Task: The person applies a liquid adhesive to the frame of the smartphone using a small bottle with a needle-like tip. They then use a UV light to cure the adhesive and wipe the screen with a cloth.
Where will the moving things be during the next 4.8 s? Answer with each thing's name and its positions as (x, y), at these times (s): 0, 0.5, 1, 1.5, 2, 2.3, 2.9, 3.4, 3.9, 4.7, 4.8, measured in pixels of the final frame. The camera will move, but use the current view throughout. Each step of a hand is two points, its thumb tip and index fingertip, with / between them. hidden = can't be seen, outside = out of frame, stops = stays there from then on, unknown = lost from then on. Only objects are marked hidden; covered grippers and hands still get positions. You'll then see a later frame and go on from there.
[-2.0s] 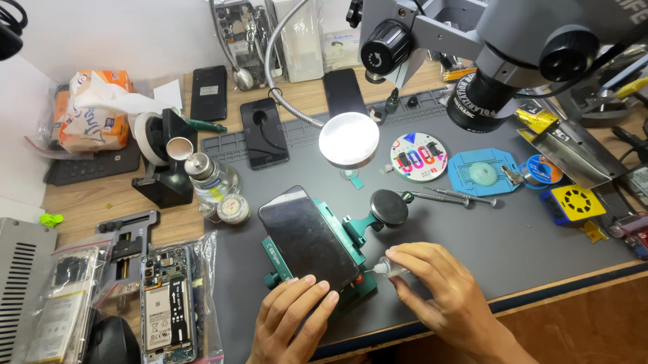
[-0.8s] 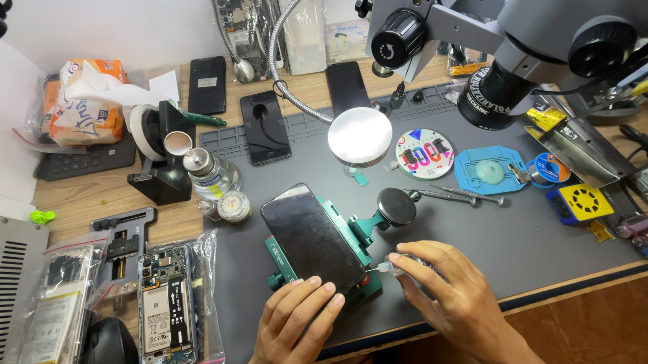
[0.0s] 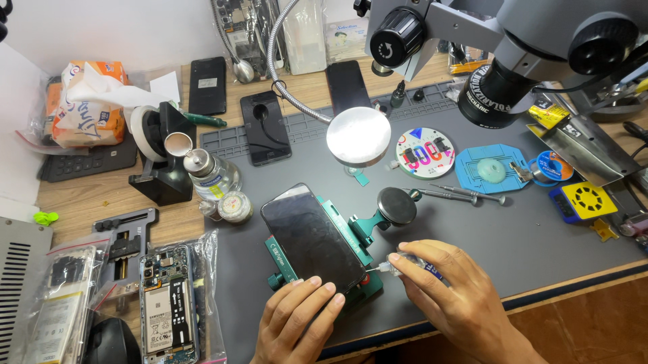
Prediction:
small clear needle-tip bottle: (400, 265) (400, 265) (400, 265) (400, 265) (400, 265) (400, 265) (400, 266) (400, 265) (400, 268) (415, 277) (409, 300)
left hand: (335, 307)/(343, 298) (337, 304)/(343, 297) (336, 304)/(342, 297) (338, 303)/(342, 297) (338, 303)/(342, 297) (338, 303)/(343, 297) (338, 303)/(343, 297) (337, 303)/(343, 297) (338, 303)/(343, 297) (313, 319)/(277, 297) (310, 335)/(279, 315)
right hand: (406, 273)/(393, 258) (409, 273)/(393, 258) (407, 273)/(393, 258) (408, 274)/(394, 260) (410, 276)/(393, 260) (409, 277)/(393, 261) (405, 274)/(395, 257) (408, 274)/(394, 258) (404, 277)/(394, 259) (414, 296)/(423, 261) (408, 315)/(404, 284)

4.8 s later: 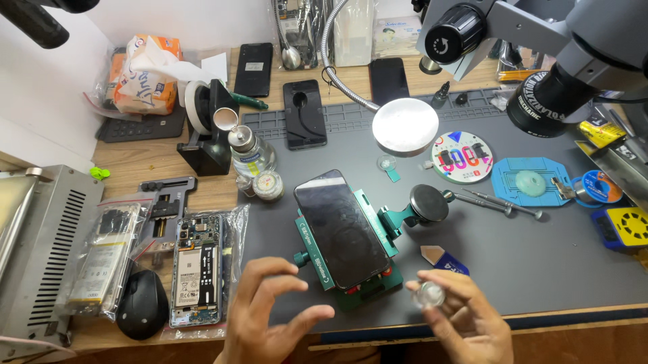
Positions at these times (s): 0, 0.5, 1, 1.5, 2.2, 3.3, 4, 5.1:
small clear needle-tip bottle: (429, 295) (308, 335) (306, 325) (312, 320) stops
left hand: (330, 312)/(302, 288) (312, 341)/(309, 321) (316, 326)/(307, 307) (322, 324)/(314, 305) stops
right hand: (426, 310)/(426, 280) (327, 359)/(329, 322) (430, 273)/(429, 262) (430, 274)/(427, 264) (429, 275)/(426, 263) (429, 275)/(426, 265) stops

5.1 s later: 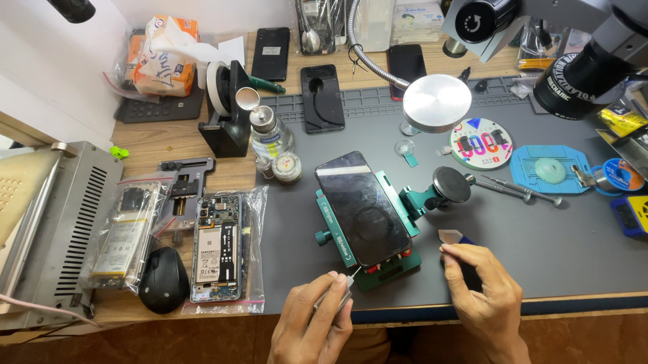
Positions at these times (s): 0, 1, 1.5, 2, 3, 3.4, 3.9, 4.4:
small clear needle-tip bottle: (339, 292) (339, 294) (341, 296) (362, 306) (447, 247) (447, 247) (447, 244) (451, 243)
left hand: (347, 299)/(345, 278) (346, 299)/(344, 279) (348, 298)/(344, 279) (361, 316)/(360, 278) (339, 268)/(341, 255) stops
right hand: (448, 258)/(445, 250) (449, 258)/(445, 250) (449, 258)/(446, 250) (420, 323)/(419, 293) (443, 261)/(450, 238) (443, 260)/(451, 237) (446, 259)/(449, 236) (446, 256)/(449, 232)

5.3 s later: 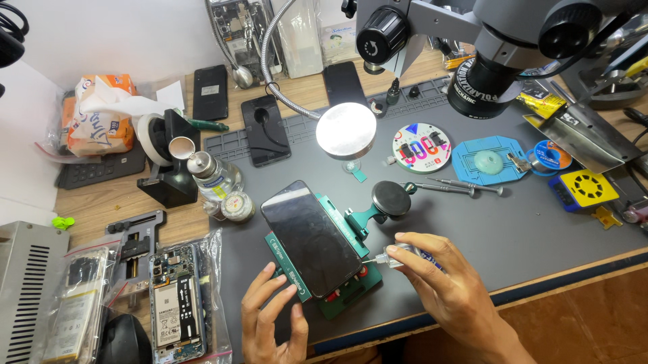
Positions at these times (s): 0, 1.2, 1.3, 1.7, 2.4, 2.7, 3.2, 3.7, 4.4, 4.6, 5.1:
small clear needle-tip bottle: (399, 257) (412, 247) (413, 249) (435, 265) (420, 247) (411, 245) (419, 248) (424, 249) (356, 164) (349, 166) (327, 172)
left hand: (294, 304)/(295, 288) outside outside outside (270, 303)/(265, 289) (271, 295)/(264, 282) (268, 294)/(260, 281) (267, 295)/(260, 281) (263, 294)/(252, 284) stops
right hand: (400, 268)/(392, 248) (408, 258)/(412, 231) (410, 258)/(414, 233) (432, 279)/(439, 255) (416, 260)/(425, 236) (407, 262)/(418, 236) (415, 264)/(423, 239) (420, 265)/(425, 239) (349, 172)/(358, 168) (343, 174)/(339, 172) (340, 169)/(342, 163)

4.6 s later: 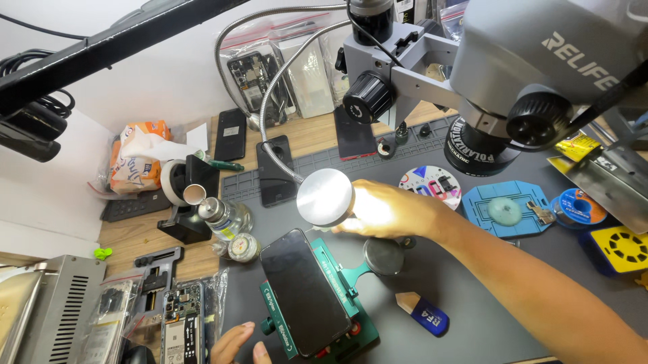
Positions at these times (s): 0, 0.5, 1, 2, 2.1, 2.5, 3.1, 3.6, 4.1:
small clear needle-tip bottle: (341, 221) (321, 226) stops
right hand: (334, 230)/(333, 226) (332, 225)/(337, 216) (330, 226)/(322, 217) (343, 224)/(319, 213) (340, 223)/(319, 213) (343, 224)/(316, 212) (338, 224)/(317, 214) (337, 226)/(321, 214) (335, 227)/(325, 214)

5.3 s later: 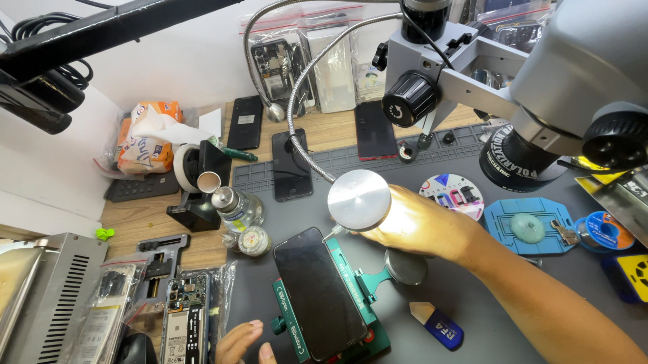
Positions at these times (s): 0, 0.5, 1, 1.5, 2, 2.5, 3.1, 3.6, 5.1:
small clear needle-tip bottle: (341, 230) (342, 229) (342, 231) (342, 231) (348, 230) hidden hidden (451, 303) (300, 272)
left hand: (264, 340)/(258, 329) (264, 340)/(258, 327) (264, 339)/(258, 328) (264, 340)/(258, 327) (264, 340)/(258, 329) (265, 340)/(262, 329) (264, 346)/(262, 332) (262, 347)/(260, 335) (309, 280)/(312, 246)
right hand: (355, 231)/(351, 222) (351, 230)/(348, 219) (352, 230)/(352, 222) (352, 230)/(358, 223) (358, 229)/(373, 230) (359, 228)/(375, 222) (374, 224)/(392, 220) (450, 321)/(452, 286) (483, 331)/(478, 321)

